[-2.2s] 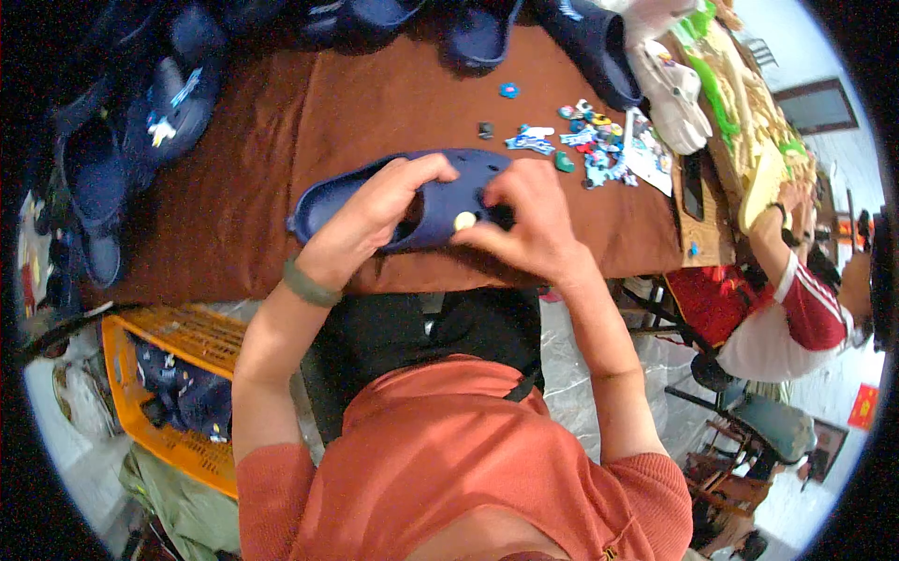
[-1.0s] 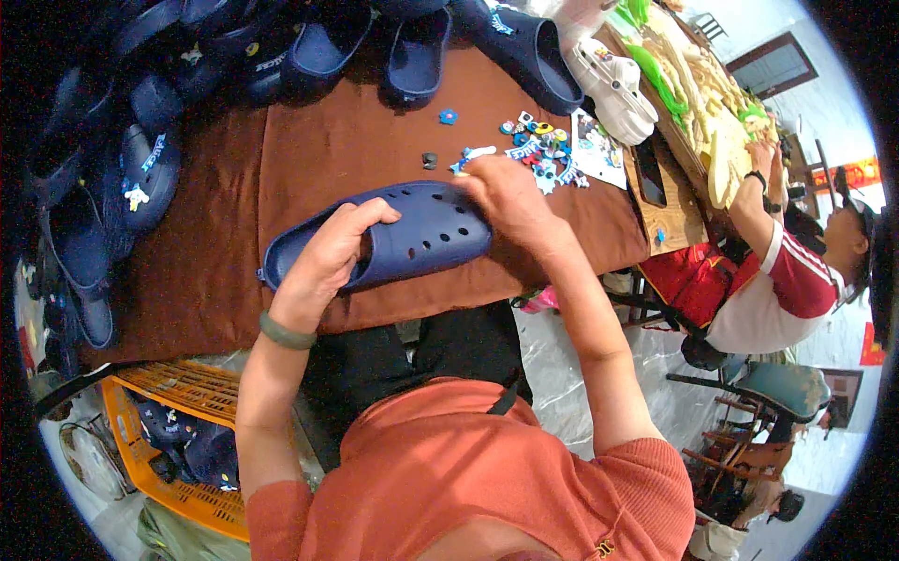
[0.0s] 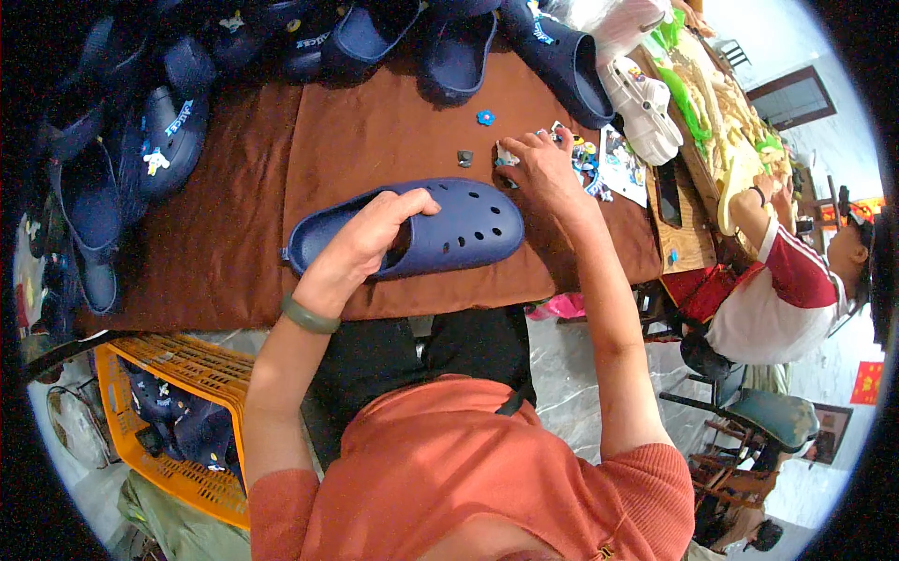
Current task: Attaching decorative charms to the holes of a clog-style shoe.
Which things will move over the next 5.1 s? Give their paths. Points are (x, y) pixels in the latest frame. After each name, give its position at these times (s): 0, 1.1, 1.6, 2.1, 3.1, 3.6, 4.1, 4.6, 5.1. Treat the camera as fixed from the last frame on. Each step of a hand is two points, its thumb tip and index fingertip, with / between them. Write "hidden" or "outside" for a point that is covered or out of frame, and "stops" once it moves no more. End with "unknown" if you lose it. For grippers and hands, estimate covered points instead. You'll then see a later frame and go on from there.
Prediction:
navy blue clog: (407, 229) (398, 232) (396, 233) (399, 231) (405, 242) (392, 249) (393, 248) (393, 236) (404, 225)
white cartoon character charm: (506, 157) (480, 203) (475, 201) (483, 214) (500, 237) hidden hidden hidden (490, 204)
blue Alice banner charm: (512, 174) (512, 174) (512, 174) (512, 174) (527, 175) (424, 218) (417, 216) (420, 195) (426, 183)
left hand: (427, 200)/(436, 211) (430, 203)/(438, 217) (433, 213)/(436, 227) (433, 205)/(433, 216) (438, 266)/(453, 218) (439, 266)/(455, 217) (437, 256)/(449, 220) (431, 231)/(435, 233) (404, 207)/(412, 212)
right hand: (504, 169)/(505, 145) (498, 224)/(503, 199) (503, 234)/(494, 208) (513, 224)/(512, 202) (533, 184)/(536, 171) (473, 219)/(457, 204) (474, 246)/(458, 229) (465, 218)/(445, 202) (541, 196)/(551, 181)

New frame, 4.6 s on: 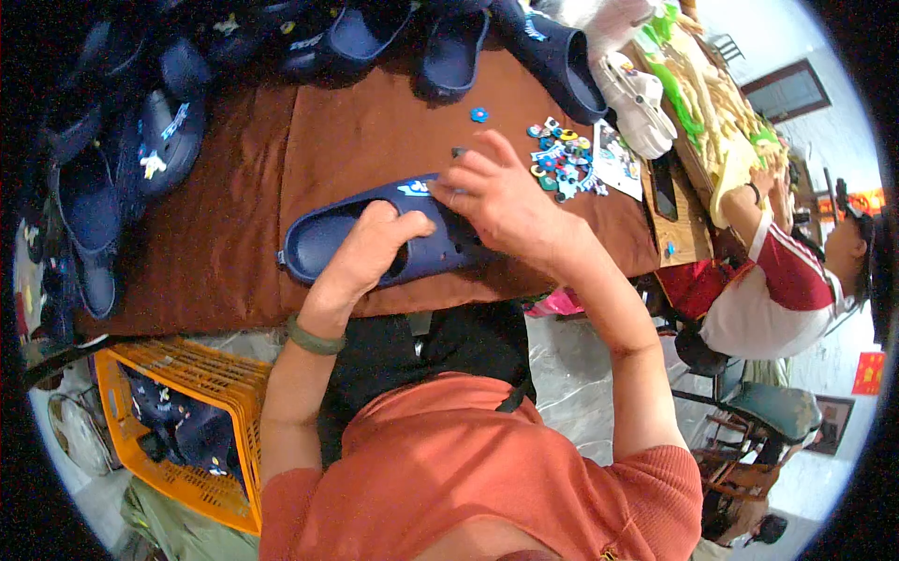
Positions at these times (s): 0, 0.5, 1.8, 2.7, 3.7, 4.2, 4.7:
navy blue clog: (393, 231) (404, 221) (392, 224) (408, 218) (400, 221) stops
green charm: (548, 182) (548, 183) (449, 247) (433, 232) (442, 232) stops
small pale blue round charm: hidden hidden hidden hidden (500, 225) (478, 230) (479, 225)
left hand: (431, 225)/(435, 228) (404, 202)/(412, 207) (422, 195)/(437, 207) (430, 244)/(439, 220) (443, 248)/(445, 209) (447, 245)/(451, 216) (445, 245)/(449, 225)
right hand: (465, 213)/(445, 197) (541, 192)/(550, 177) (453, 254)/(454, 235) (449, 258)/(445, 243) (502, 234)/(506, 214) (489, 241)/(481, 223) (491, 234)/(484, 219)

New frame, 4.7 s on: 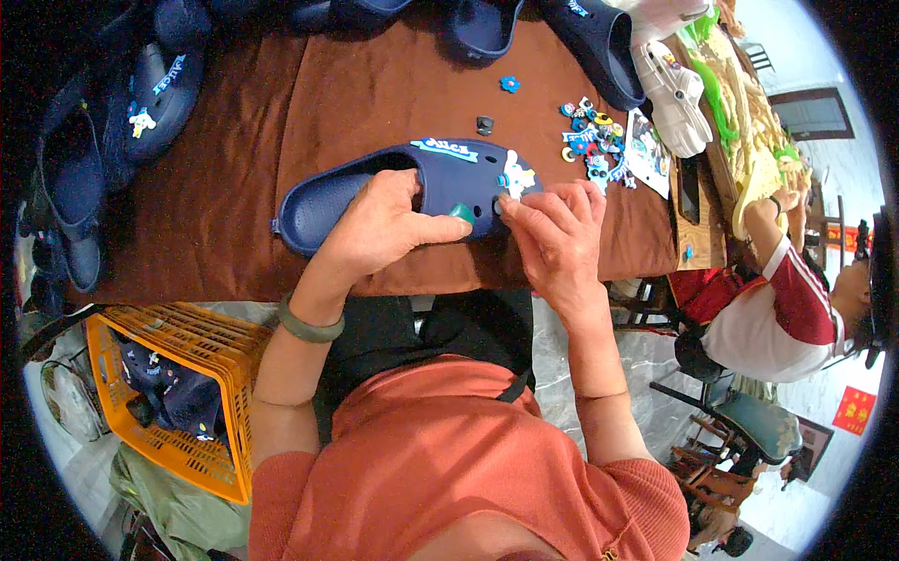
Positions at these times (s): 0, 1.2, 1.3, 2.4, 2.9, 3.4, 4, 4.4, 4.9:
right hand: (512, 216)/(506, 200) (494, 232)/(496, 201) (489, 232)/(494, 197) (496, 207)/(502, 187) (499, 221)/(501, 196) (487, 221)/(493, 193) (491, 211)/(503, 201) (483, 221)/(481, 187) (479, 201)/(485, 195)

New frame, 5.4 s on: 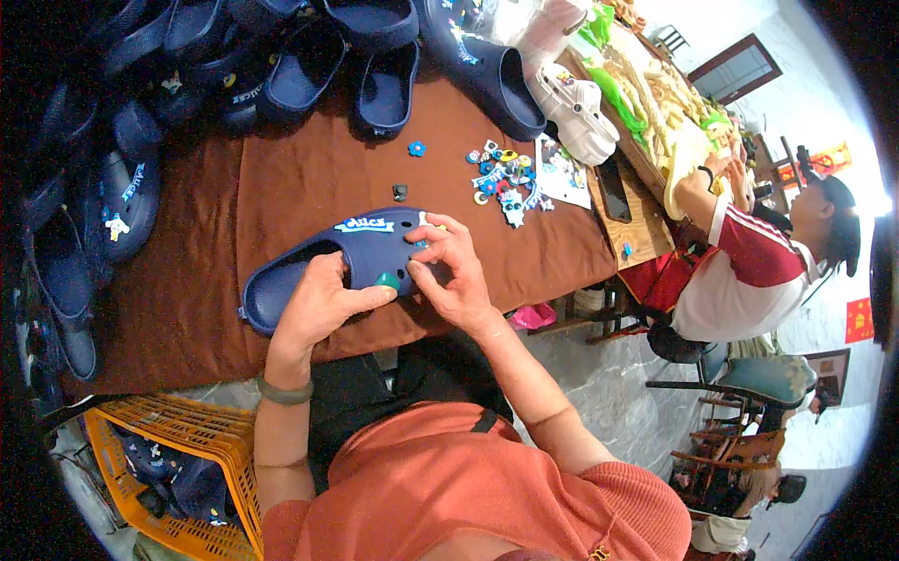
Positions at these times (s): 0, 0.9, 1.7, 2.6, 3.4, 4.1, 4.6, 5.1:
navy blue clog: (344, 264) (344, 270) (341, 268) (331, 283) (332, 267) (353, 264) (345, 269) (343, 261)
white cartoon character charm: hidden hidden hidden hidden hidden (431, 236) (426, 239) (412, 232)
green charm: (388, 280) (391, 271) (388, 276) (395, 299) (389, 289) (384, 279) (393, 288) (390, 280)
small pale blue round charm: hidden (420, 260) hidden hidden hidden (419, 261) (418, 266) (400, 258)
left hand: (389, 292)/(389, 259) (395, 277)/(390, 268) (389, 276)/(385, 268) (395, 310)/(383, 293) (388, 282)/(382, 276) (400, 289)/(383, 270) (389, 267)/(377, 274) (386, 263)/(379, 262)
right hand: (411, 269)/(419, 259) (418, 279)/(412, 244) (410, 263)/(416, 257) (367, 256)/(349, 214) (377, 253)/(375, 220) (419, 284)/(447, 212) (409, 282)/(407, 245) (380, 291)/(391, 238)

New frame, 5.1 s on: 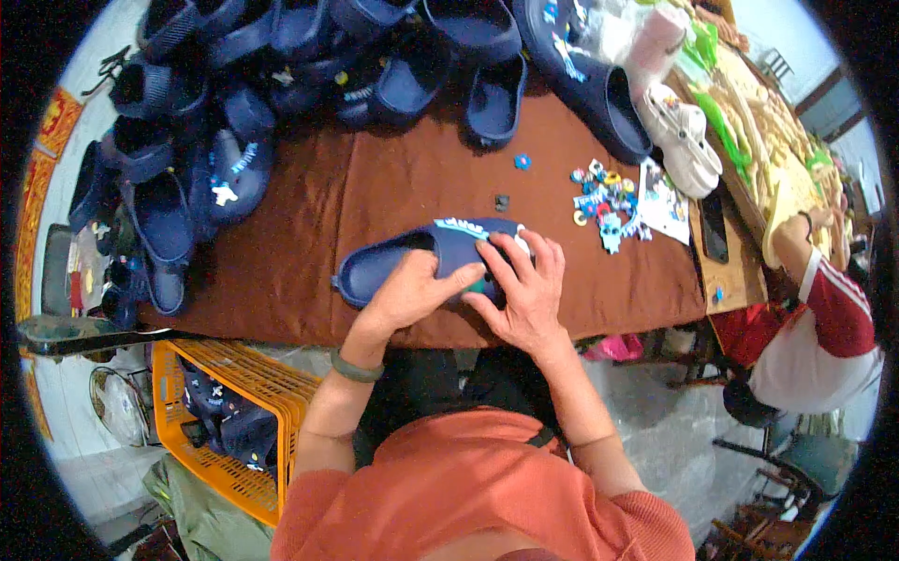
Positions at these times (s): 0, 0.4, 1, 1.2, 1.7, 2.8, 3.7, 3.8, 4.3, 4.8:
navy blue clog: (435, 261) (433, 263) (436, 251) (437, 249) (451, 265) (193, 203) (93, 138) (93, 135) (96, 132) (87, 132)
white cartoon character charm: (507, 244) (499, 238) (489, 231) (483, 229) (523, 250) (137, 151) hidden hidden hidden hidden
blue Alice banner charm: (462, 227) (459, 229) (440, 217) (434, 214) (460, 229) (145, 210) hidden hidden hidden hidden
green charm: (478, 286) (474, 289) (435, 260) (427, 259) (466, 282) (169, 192) hidden hidden hidden hidden
small pale blue round charm: (492, 267) (482, 259) (470, 250) (463, 248) hidden hidden hidden hidden hidden hidden
left hand: (475, 269)/(470, 267) (470, 276)/(464, 273) (434, 239)/(419, 246) (433, 233)/(415, 245) (389, 236)/(378, 220) (185, 255)/(186, 239) (68, 149)/(80, 139) (69, 145)/(83, 135) (83, 121)/(65, 140) (301, 133)/(301, 102)
right hand: (466, 294)/(484, 246) (468, 300)/(486, 251) (557, 250)/(603, 216) (543, 251)/(577, 218) (564, 268)/(586, 235) (572, 256)/(585, 229) (578, 258)/(589, 231) (579, 261)/(589, 232) (573, 260)/(585, 231) (572, 265)/(588, 238)

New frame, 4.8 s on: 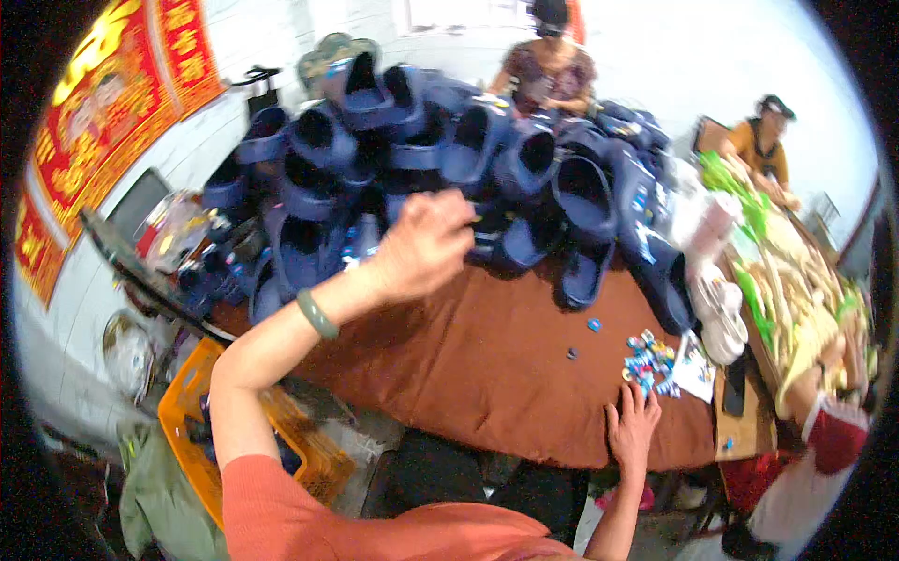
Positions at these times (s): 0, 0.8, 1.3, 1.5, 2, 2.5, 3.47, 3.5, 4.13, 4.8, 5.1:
navy clog with two banner charms: hidden hidden hidden hidden hidden (569, 131) (588, 341) (589, 345) (458, 355) (486, 373) (482, 378)
left hand: (453, 259)/(462, 238) (358, 435)/(365, 438) (526, 409)/(553, 361) (544, 397)/(532, 335) (553, 335)/(536, 313) (563, 340)/(551, 320) (584, 368)/(580, 331) (590, 376)/(582, 336) (412, 335)/(409, 326) (500, 374)/(507, 364) (496, 354)/(509, 366)
right hand: (609, 406)/(626, 387) (473, 468)/(474, 421) (590, 400)/(627, 360) (599, 377)/(632, 346) (615, 260)/(634, 228) (578, 150)/(584, 125) (604, 420)/(609, 409) (585, 436)/(587, 428) (564, 359)/(569, 342) (605, 350)/(602, 343) (568, 357)/(572, 339)

